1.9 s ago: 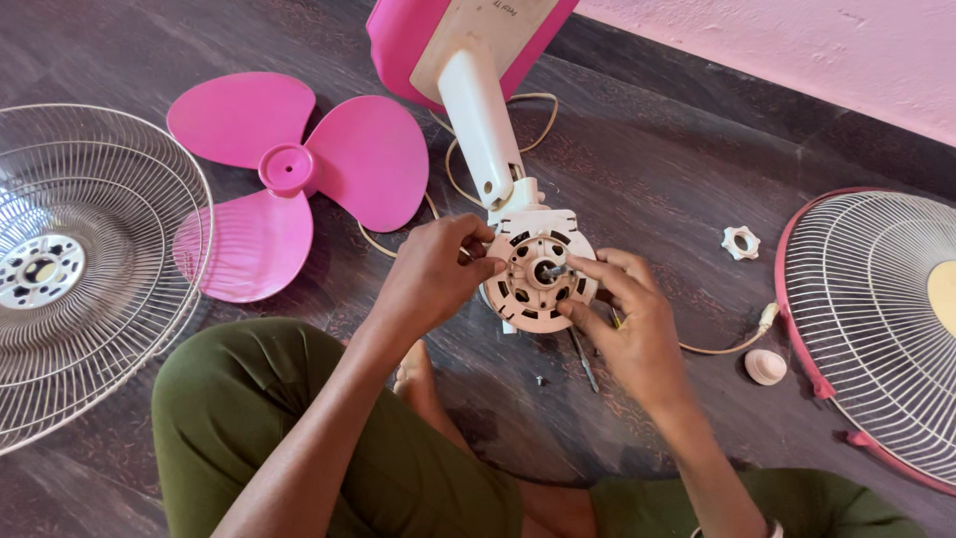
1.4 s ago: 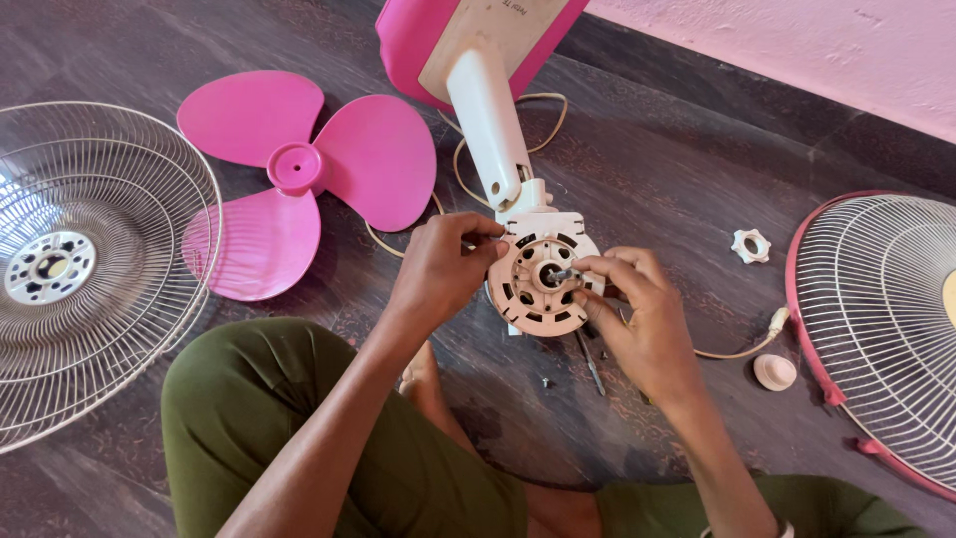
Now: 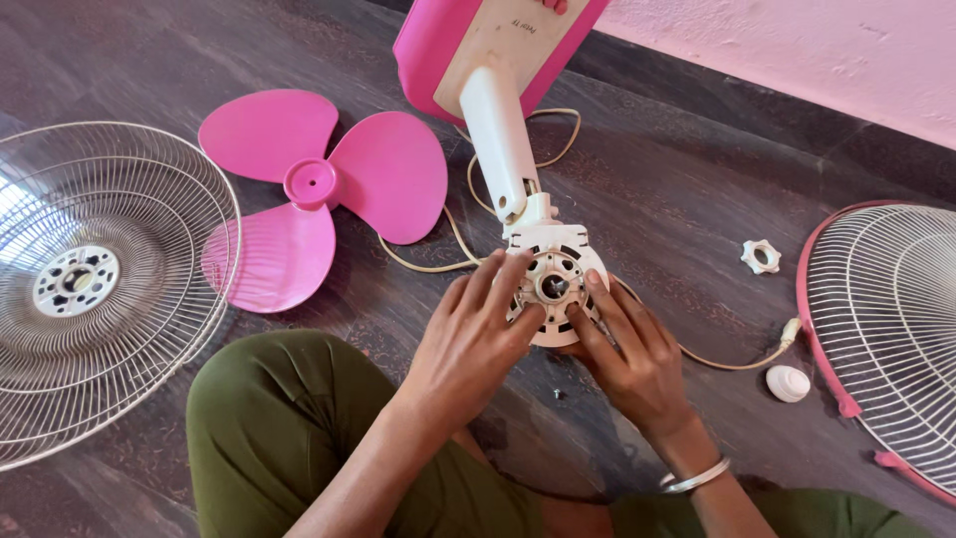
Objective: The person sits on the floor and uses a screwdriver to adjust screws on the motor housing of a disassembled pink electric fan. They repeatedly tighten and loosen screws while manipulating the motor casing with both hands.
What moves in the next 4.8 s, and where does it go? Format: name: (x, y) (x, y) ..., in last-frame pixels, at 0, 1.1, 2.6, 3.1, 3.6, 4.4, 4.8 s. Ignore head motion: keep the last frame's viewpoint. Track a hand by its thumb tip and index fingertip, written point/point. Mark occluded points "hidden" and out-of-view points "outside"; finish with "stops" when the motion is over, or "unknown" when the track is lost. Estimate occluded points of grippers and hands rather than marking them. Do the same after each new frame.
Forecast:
left hand: (510, 335)/(527, 306) (520, 339)/(524, 311) (527, 261)/(505, 264) (527, 264)/(501, 264) (531, 265)/(503, 239) (548, 258)/(528, 220) (552, 261)/(534, 228)
right hand: (562, 346)/(570, 304) (569, 346)/(595, 277) (592, 299)/(598, 293) (594, 299)/(601, 295) (658, 326)/(650, 314) (654, 365)/(647, 349) (650, 363)/(650, 346)

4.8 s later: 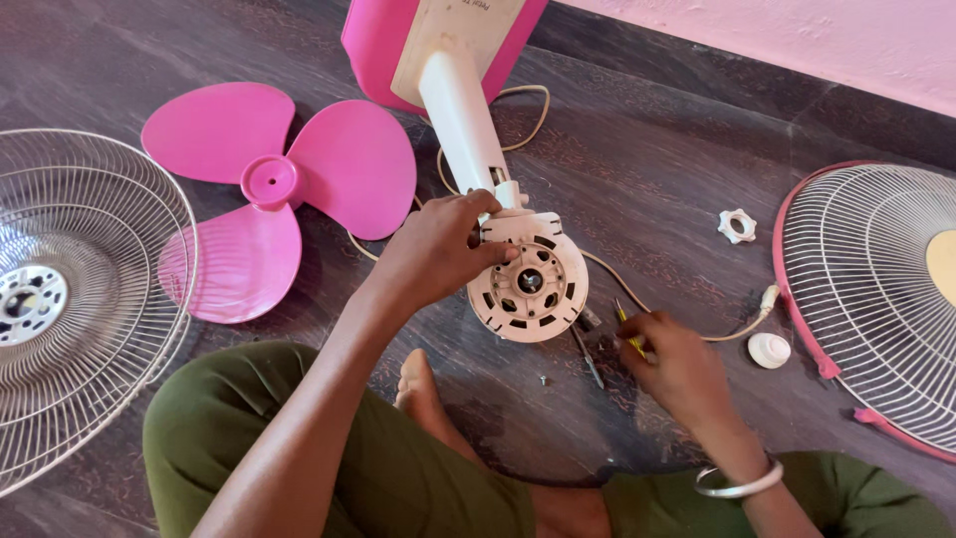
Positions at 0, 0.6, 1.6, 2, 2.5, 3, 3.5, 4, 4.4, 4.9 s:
yellow screwdriver: (633, 341) (633, 341) (633, 341) (633, 341) (633, 341) (633, 341) (633, 341) (635, 337) (664, 317) (669, 297)
small metal screw: hidden (567, 283) (547, 281) (544, 280) (568, 283) (553, 286) stops
right hand: (625, 349)/(625, 331) (575, 305)/(571, 281) (577, 297)/(566, 280) (570, 295)/(558, 276) (581, 293)/(569, 276) (571, 311)/(557, 286) (653, 318)/(648, 304) (632, 354)/(640, 322) (663, 323)/(649, 300) (637, 305)/(633, 282)

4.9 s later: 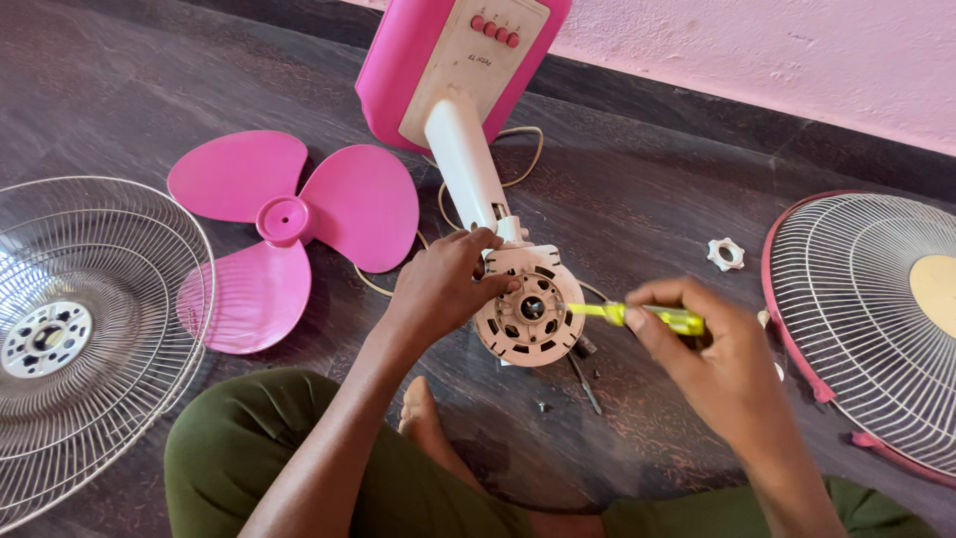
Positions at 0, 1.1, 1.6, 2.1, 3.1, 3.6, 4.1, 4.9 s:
yellow screwdriver: (635, 315) (569, 292) (546, 302) (535, 304) (526, 307) (551, 303) (519, 303) (511, 270)
right hand: (632, 327)/(627, 305) (593, 298)/(603, 279) (583, 305)/(592, 285) (581, 310)/(594, 286) (583, 302)/(596, 285) (579, 288)/(621, 230) (581, 301)/(586, 254) (590, 290)/(606, 254)

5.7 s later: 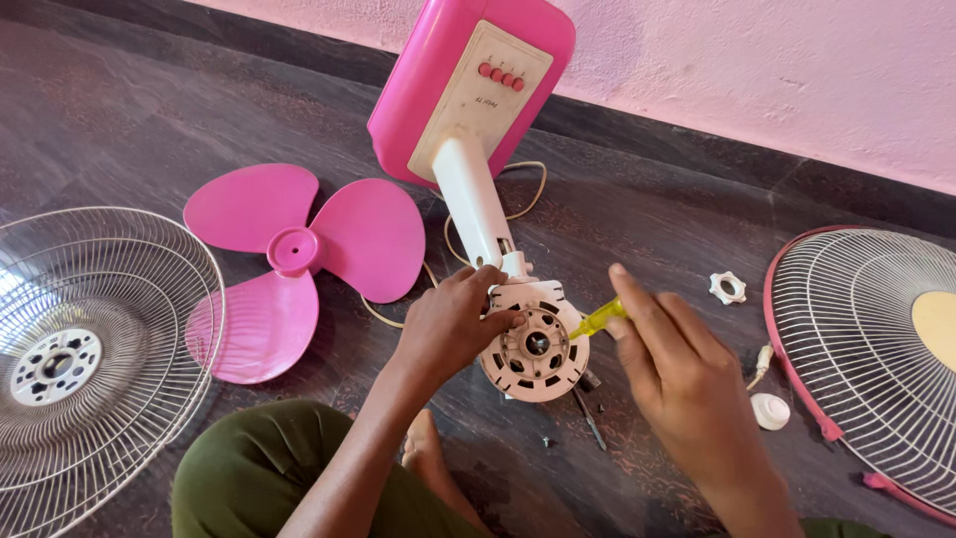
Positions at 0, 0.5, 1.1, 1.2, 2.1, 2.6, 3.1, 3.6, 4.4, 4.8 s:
right hand: (612, 330)/(615, 275) (595, 340)/(614, 297) (595, 333)/(607, 319) (589, 338)/(605, 314) (606, 340)/(606, 271) (587, 339)/(617, 334) (614, 335)/(618, 275) (609, 319)/(626, 284) (611, 341)/(611, 305) (613, 345)/(614, 315)

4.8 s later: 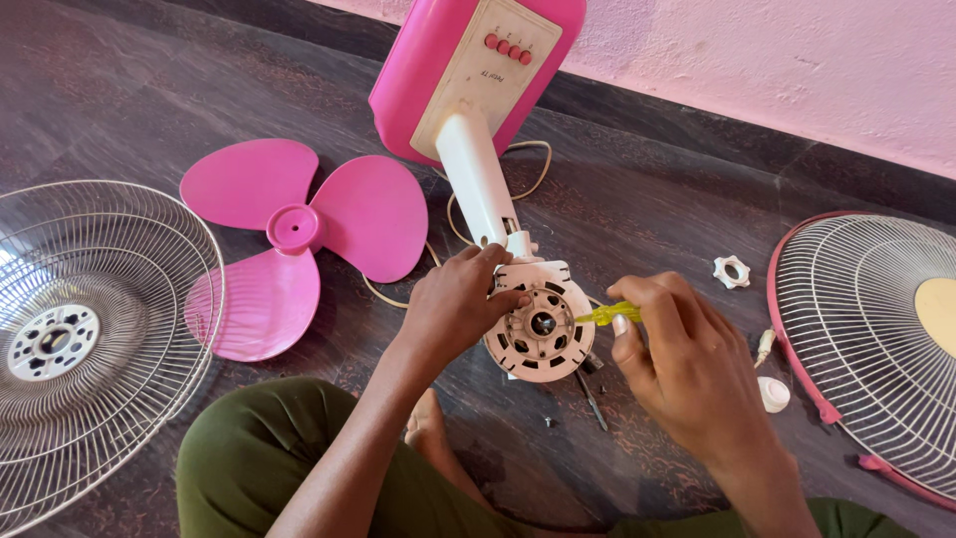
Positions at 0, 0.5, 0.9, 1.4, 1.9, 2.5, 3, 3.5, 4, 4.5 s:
yellow screwdriver: (609, 314) (608, 320) (609, 321) (594, 316) (588, 314) (606, 308) stops
right hand: (623, 326)/(624, 296) (621, 332)/(623, 307) (620, 337)/(625, 310) (595, 342)/(593, 289) (574, 328)/(583, 291) (599, 319)/(624, 299) (613, 324)/(610, 261) (597, 313)/(616, 273) (605, 314)/(620, 285) (611, 315)/(637, 296)

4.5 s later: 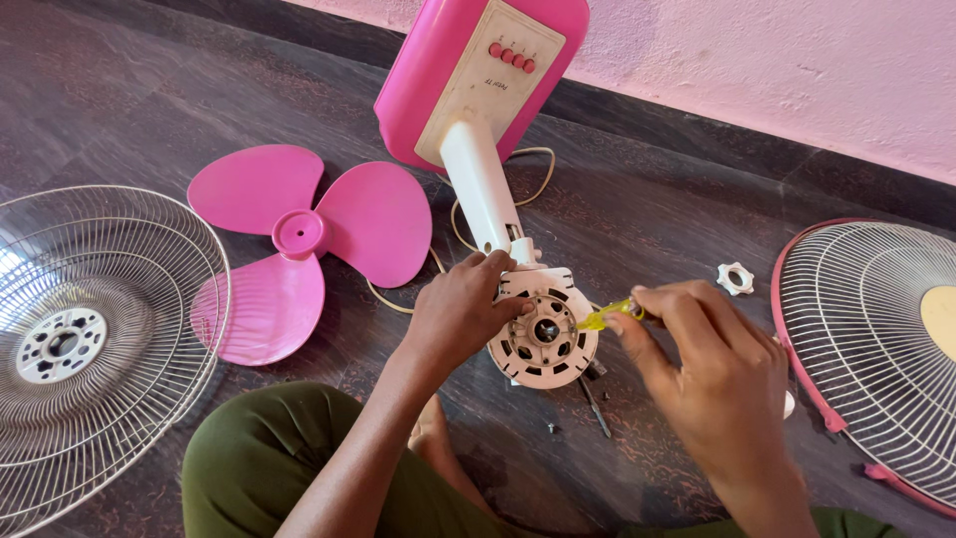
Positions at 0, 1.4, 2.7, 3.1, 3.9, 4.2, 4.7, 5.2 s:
yellow screwdriver: (609, 315) (602, 311) (646, 381) (637, 394) (637, 394) hidden hidden hidden
right hand: (618, 322)/(643, 304) (622, 328)/(623, 263) (638, 333)/(644, 325) (621, 347)/(634, 339) (631, 361)/(628, 348) (611, 343)/(610, 318) (578, 348)/(582, 331) (568, 335)/(584, 331)

